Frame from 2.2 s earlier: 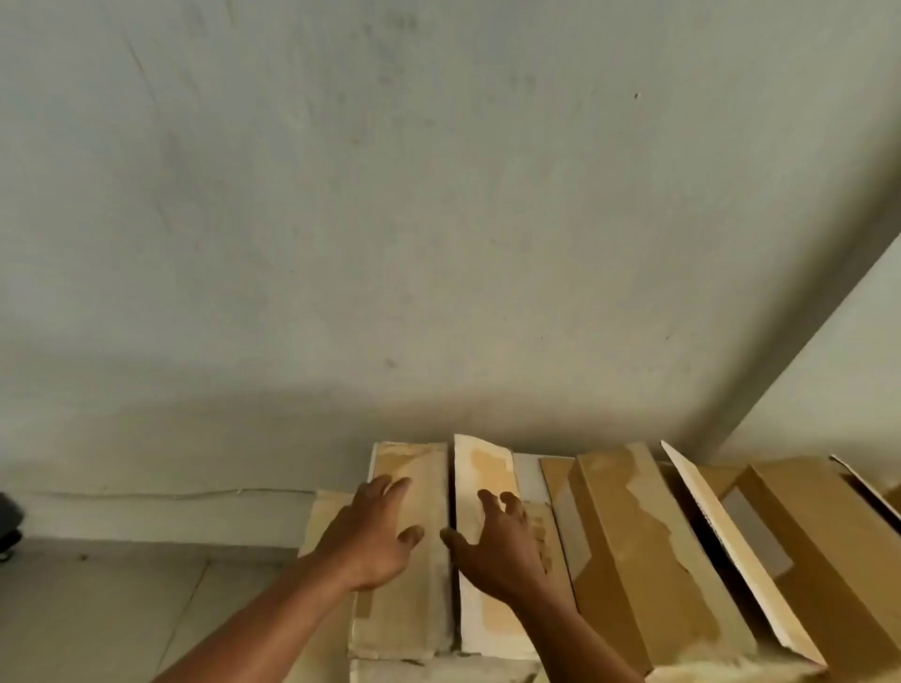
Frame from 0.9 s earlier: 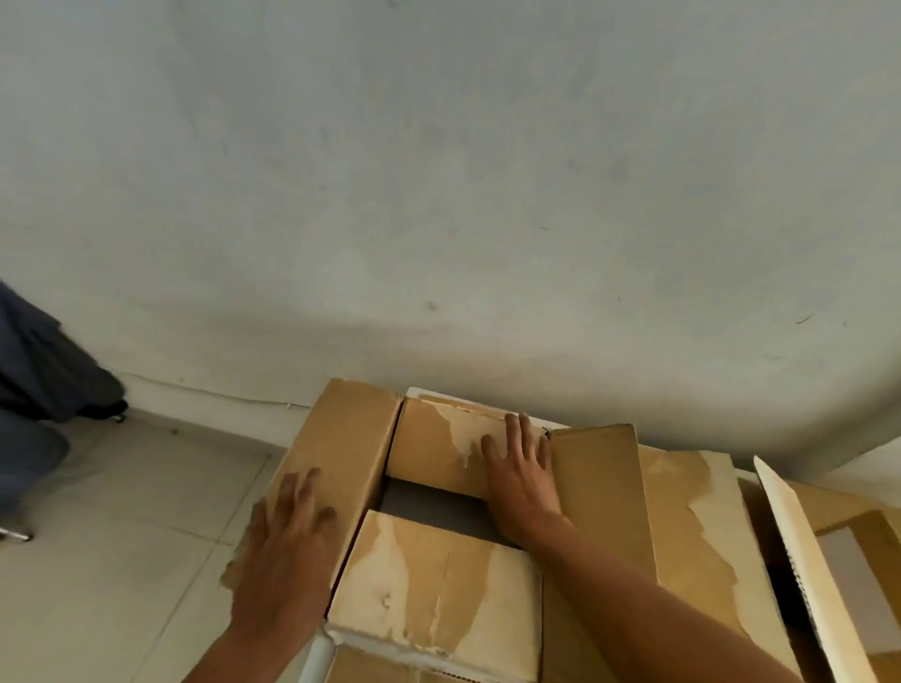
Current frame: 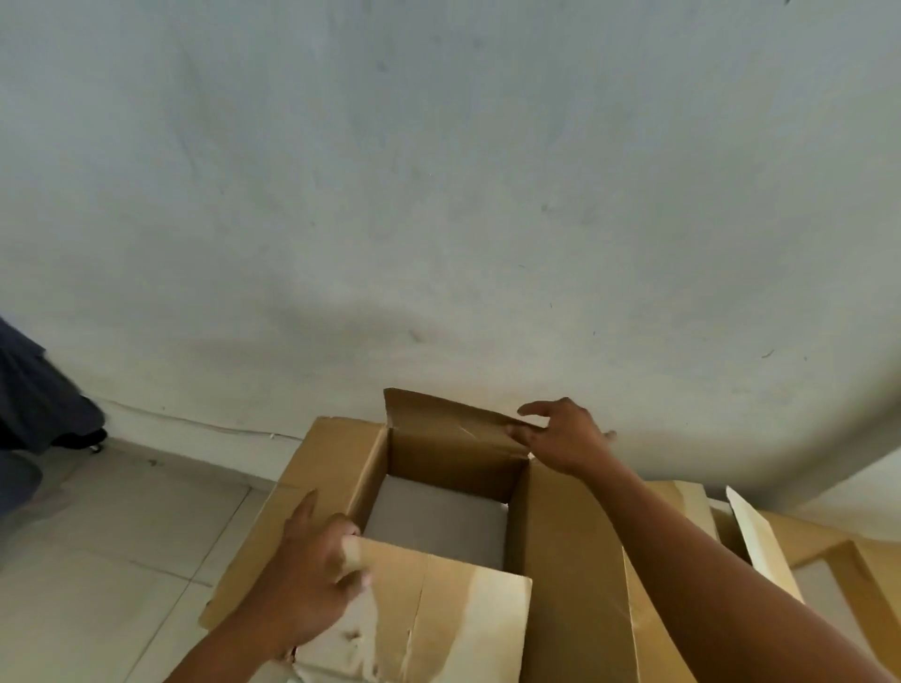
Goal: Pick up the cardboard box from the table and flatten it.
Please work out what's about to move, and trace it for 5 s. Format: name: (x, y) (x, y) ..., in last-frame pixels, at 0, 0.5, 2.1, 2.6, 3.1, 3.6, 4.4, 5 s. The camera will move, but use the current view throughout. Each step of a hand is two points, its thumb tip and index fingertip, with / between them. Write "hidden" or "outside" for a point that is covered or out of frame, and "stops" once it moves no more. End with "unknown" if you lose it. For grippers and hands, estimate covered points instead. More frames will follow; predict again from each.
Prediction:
torn cardboard box marked 157: (436, 542) hidden (403, 445) (416, 419) (433, 406) (446, 470) (424, 610) (420, 630)

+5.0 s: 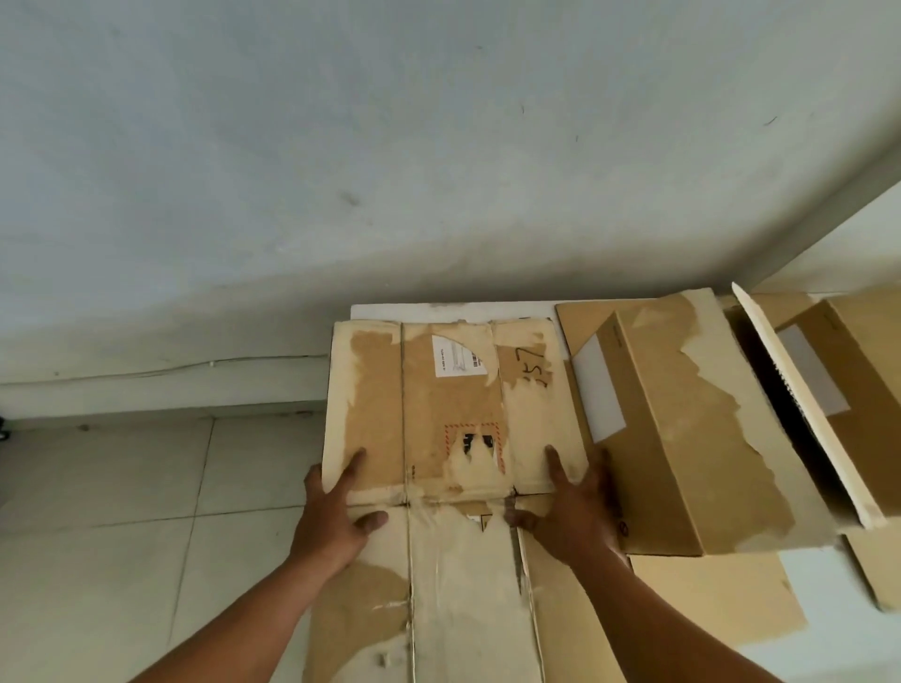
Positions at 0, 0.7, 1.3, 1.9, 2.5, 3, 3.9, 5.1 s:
torn cardboard box marked 157: (458, 504) (447, 507) (835, 592) outside outside outside outside outside
left hand: (385, 512)/(358, 450) (334, 476)/(323, 479) (665, 526)/(668, 526) outside outside outside outside outside
right hand: (504, 509)/(546, 444) (566, 469)/(559, 445) outside outside outside outside outside outside

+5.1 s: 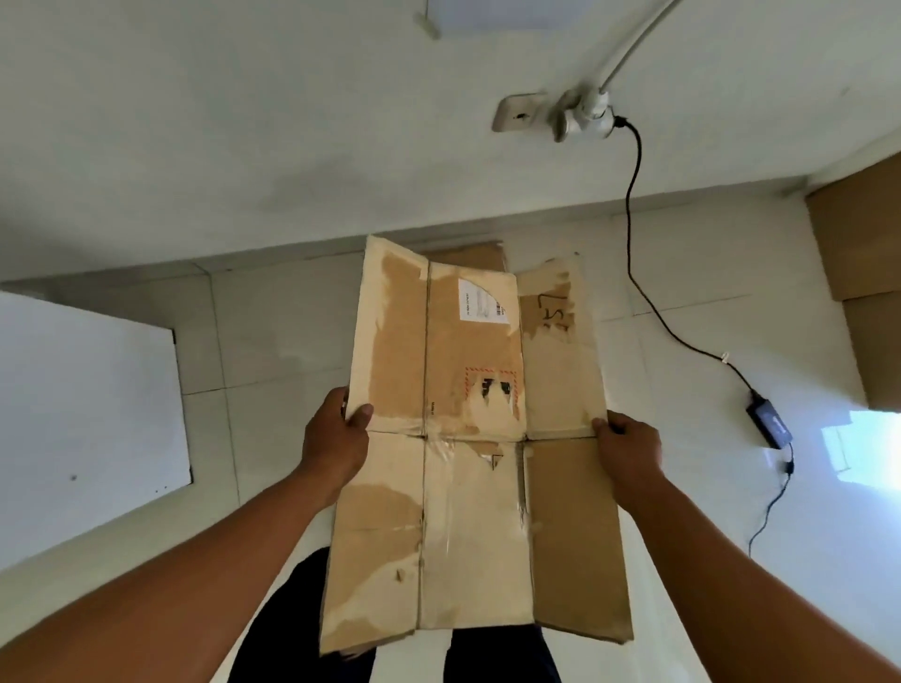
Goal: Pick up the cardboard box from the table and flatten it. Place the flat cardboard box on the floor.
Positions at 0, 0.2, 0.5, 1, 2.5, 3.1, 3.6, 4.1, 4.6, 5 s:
torn cardboard box marked 157: (474, 444) (484, 420) (475, 383) (461, 341) (465, 340) (311, 329) stops
left hand: (366, 405)/(362, 395) (393, 403)/(389, 395) (402, 375)/(398, 369) (402, 338)/(396, 334) (434, 362)/(421, 330) (371, 469)/(336, 418) outside unknown
right hand: (602, 420)/(594, 413) (579, 389)/(573, 383) (551, 359)/(547, 354) (524, 320)/(522, 316) (495, 336)/(492, 312) unknown

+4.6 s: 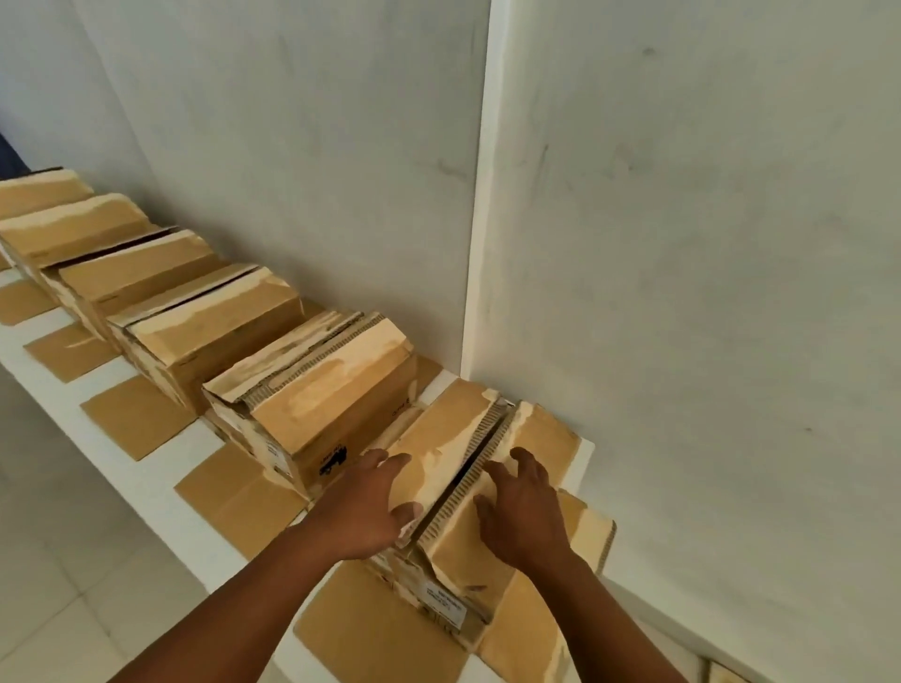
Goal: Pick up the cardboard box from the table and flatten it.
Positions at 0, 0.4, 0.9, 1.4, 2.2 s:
PICO cardboard box with shipping labels: (465, 500) (464, 504) (482, 503) (495, 515) (472, 505)
left hand: (421, 502)/(411, 447) (451, 448)/(430, 412) (463, 457)/(427, 425) (448, 470)/(449, 402) (417, 478)/(411, 446)
right hand: (476, 493)/(486, 453) (452, 477)/(467, 450) (492, 449)/(517, 429) (580, 539)/(593, 518) (528, 500)/(549, 451)

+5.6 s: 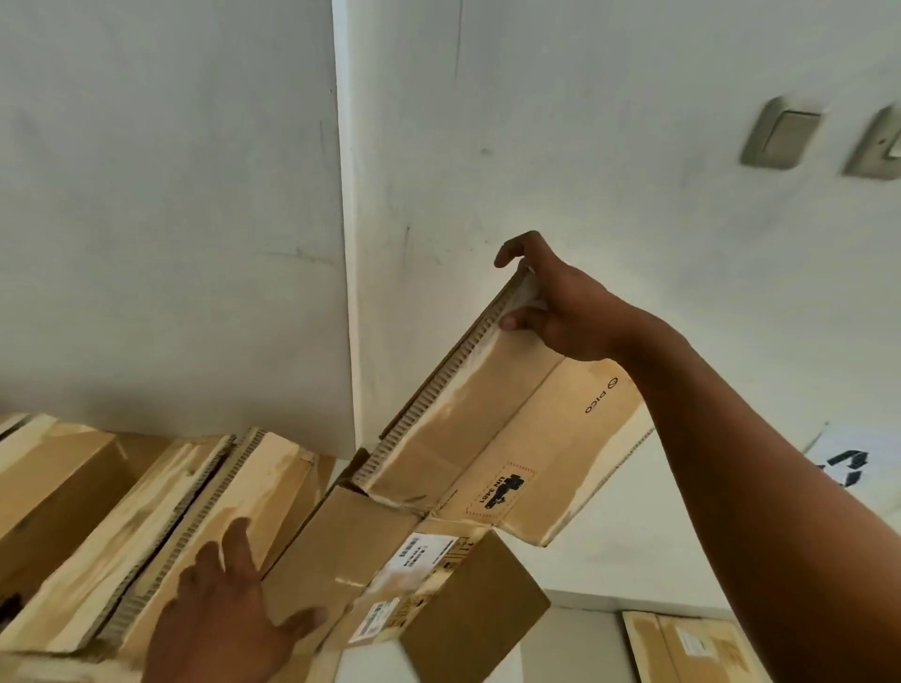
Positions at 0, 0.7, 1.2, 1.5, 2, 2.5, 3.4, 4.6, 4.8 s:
PICO cardboard box with shipping labels: (443, 500) (493, 492) (529, 515) (512, 562) (475, 619) (449, 658) (451, 675) outside outside
left hand: (342, 611)/(246, 514) (398, 436)/(404, 422) (393, 436)/(398, 417) (386, 478)/(389, 465) (373, 530)/(362, 519) (375, 637)/(343, 563) (353, 641)/(323, 628) outside/(619, 659) outside
right hand: (506, 319)/(503, 266) (639, 353)/(693, 302) (662, 458)/(626, 445) (627, 500)/(586, 500) (584, 564)/(579, 566) (557, 604)/(559, 605) (556, 679)/(554, 628) outside outside

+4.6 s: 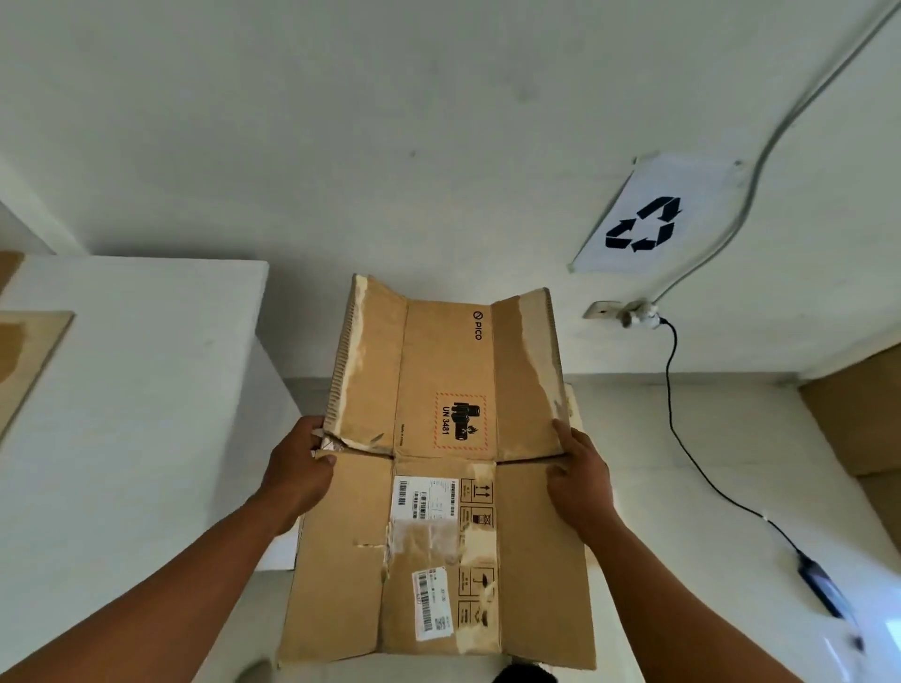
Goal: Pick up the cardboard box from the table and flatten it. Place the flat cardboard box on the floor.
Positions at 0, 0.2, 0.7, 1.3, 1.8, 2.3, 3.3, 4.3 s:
PICO cardboard box with shipping labels: (443, 468) (524, 474) (567, 492) (543, 469) (542, 472) (542, 471) (526, 438) (526, 438)
left hand: (330, 456)/(332, 423) (440, 467)/(431, 444) (503, 496)/(502, 473) (495, 474)/(489, 459) (510, 472)/(485, 447) (516, 476)/(498, 447) (405, 439)/(371, 404) outside
right hand: (559, 468)/(556, 420) (612, 470)/(607, 431) (626, 494)/(622, 470) (597, 469)/(590, 451) (571, 464)/(585, 452) (566, 466)/(584, 452) (510, 410)/(506, 410) outside

